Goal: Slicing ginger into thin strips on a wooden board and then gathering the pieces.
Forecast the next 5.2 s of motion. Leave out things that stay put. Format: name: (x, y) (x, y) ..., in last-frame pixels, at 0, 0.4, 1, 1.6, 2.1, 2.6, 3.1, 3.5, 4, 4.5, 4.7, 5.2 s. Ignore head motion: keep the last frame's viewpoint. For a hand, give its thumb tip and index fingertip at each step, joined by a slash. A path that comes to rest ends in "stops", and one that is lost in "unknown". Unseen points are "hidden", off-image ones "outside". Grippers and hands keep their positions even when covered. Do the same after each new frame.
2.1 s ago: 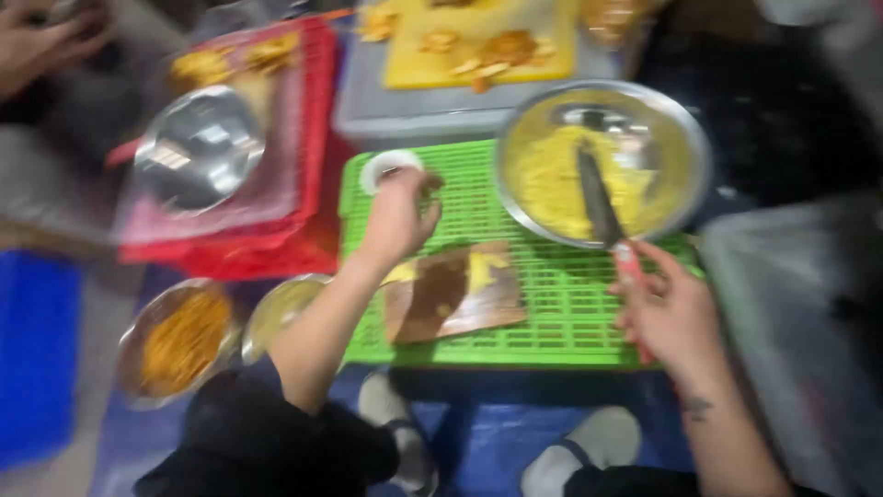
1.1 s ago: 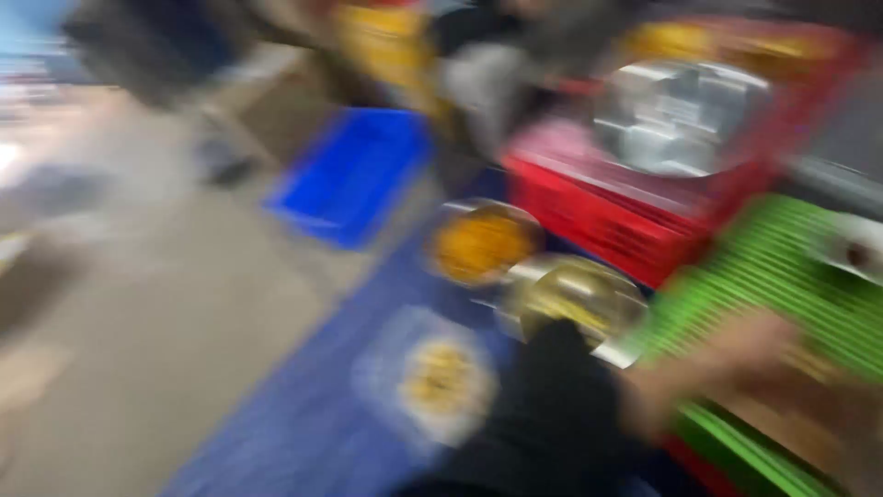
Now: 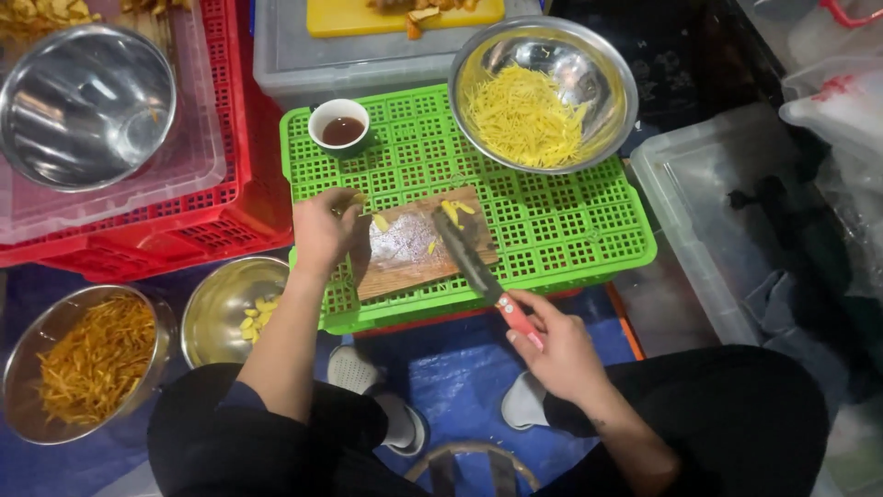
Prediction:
red-handled kitchen knife: (486, 280) (488, 284) (485, 281) (485, 278) (483, 278) (467, 294) (464, 297) (446, 305) (446, 305) (446, 309) (453, 302) (436, 299)
small stack of ginger slices: (378, 221) (388, 211) (403, 200) (400, 207) (441, 226) (422, 268) (408, 270) (389, 268) (365, 272) (368, 267) (371, 265) (379, 265)
left hand: (360, 208)/(359, 195) (365, 209)/(375, 207) (371, 229)/(388, 191) (361, 229)/(370, 219) (401, 229)/(404, 222) (397, 255)/(399, 246) (401, 262)/(402, 245) (399, 268)/(401, 262) (408, 264)/(401, 248) (411, 261)/(403, 248) (411, 262)/(406, 252) (415, 263)/(414, 256)
right hand: (511, 335)/(505, 291) (514, 338)/(509, 294) (513, 338)/(506, 292) (514, 334)/(507, 290) (508, 335)/(504, 291) (500, 352)/(491, 306) (498, 365)/(488, 313) (474, 379)/(466, 324) (473, 375)/(467, 321) (471, 373)/(465, 322) (475, 368)/(469, 313) (459, 359)/(449, 305)

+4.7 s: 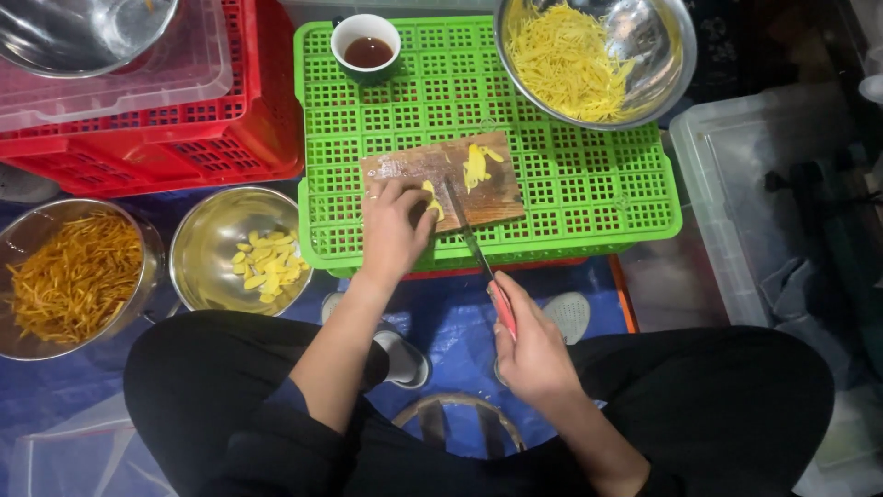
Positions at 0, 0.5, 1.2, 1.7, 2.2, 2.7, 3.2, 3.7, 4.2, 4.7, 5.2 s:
red-handled kitchen knife: (481, 258) (463, 253) (459, 241) (456, 241) (461, 234) (461, 239) (457, 225) (461, 236) (457, 224) (465, 236) (462, 239)
left hand: (433, 212)/(430, 200) (437, 214)/(437, 206) (437, 215)/(433, 214) (437, 214)/(435, 213) stops
right hand: (498, 327)/(496, 271) (482, 317)/(476, 261) (475, 315)/(471, 258) (475, 315)/(467, 257) (483, 301)/(472, 248) (484, 305)/(471, 255) (473, 284)/(464, 236) (482, 298)/(472, 249) (475, 286)/(465, 237) (489, 296)/(478, 246) (485, 299)/(473, 250)

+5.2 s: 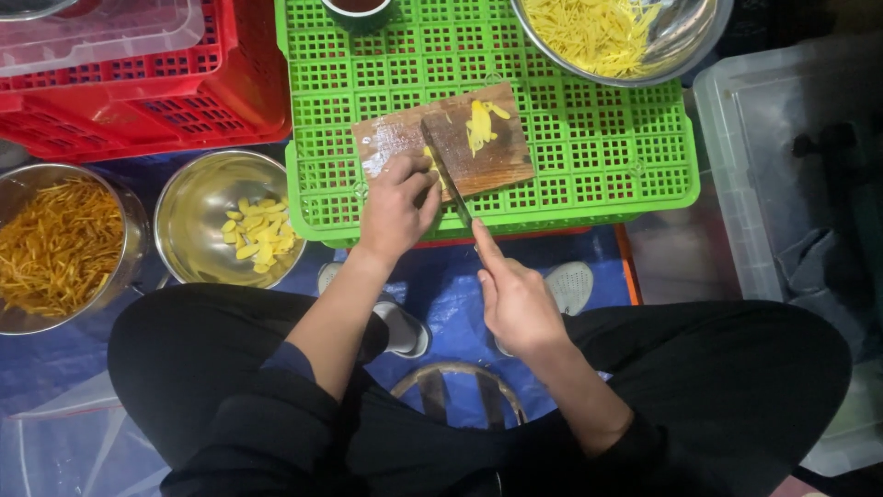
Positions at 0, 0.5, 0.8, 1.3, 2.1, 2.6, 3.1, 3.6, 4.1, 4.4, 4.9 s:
right hand: (486, 275)/(474, 222) (480, 275)/(471, 221) (480, 276)/(469, 222) (475, 265)/(464, 207) (479, 271)/(468, 215) (479, 268)/(468, 210) (485, 274)/(473, 217) (483, 275)/(469, 220) (492, 273)/(479, 215) (496, 272)/(484, 217) (488, 278)/(473, 223)

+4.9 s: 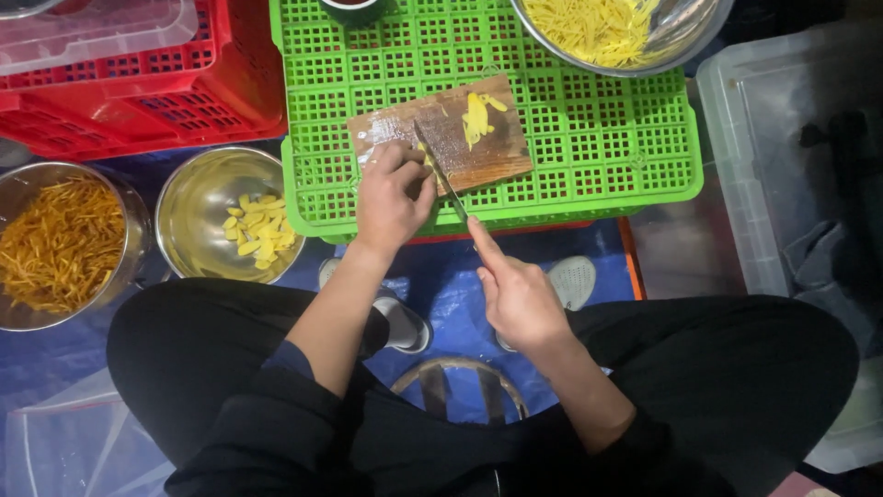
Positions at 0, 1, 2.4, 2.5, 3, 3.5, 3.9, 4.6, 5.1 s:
right hand: (485, 274)/(470, 218) (489, 272)/(477, 216) (490, 271)/(477, 215) (488, 273)/(474, 217) (490, 270)/(478, 211) (482, 275)/(469, 217) (476, 261)/(464, 199) (489, 267)/(475, 211) (490, 266)/(479, 206)

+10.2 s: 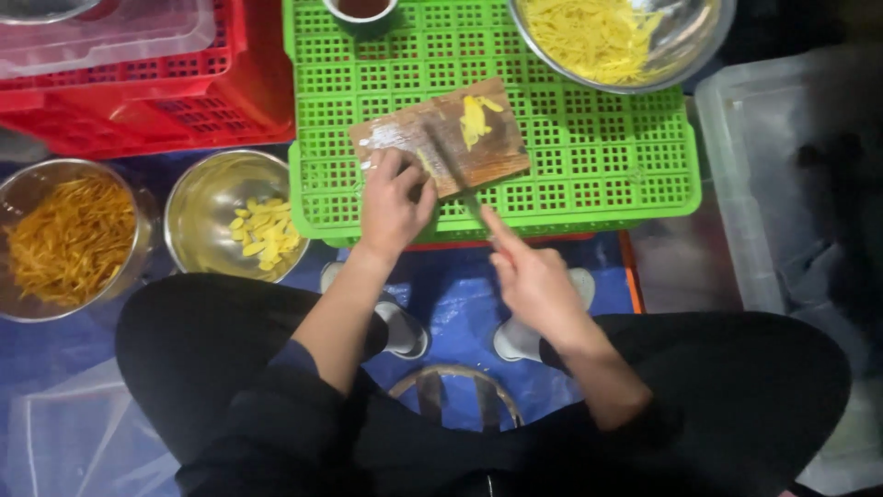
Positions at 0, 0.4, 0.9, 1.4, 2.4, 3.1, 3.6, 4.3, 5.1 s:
red-handled kitchen knife: (470, 200) (462, 208) (456, 207) (453, 205) (451, 196) (448, 196) (455, 205) (454, 203) (458, 210)
right hand: (498, 264)/(482, 207) (491, 269)/(474, 213) (484, 269)/(468, 214) (482, 268)/(465, 213) (480, 255)/(465, 201) (478, 256)/(461, 202) (485, 265)/(469, 211) stops

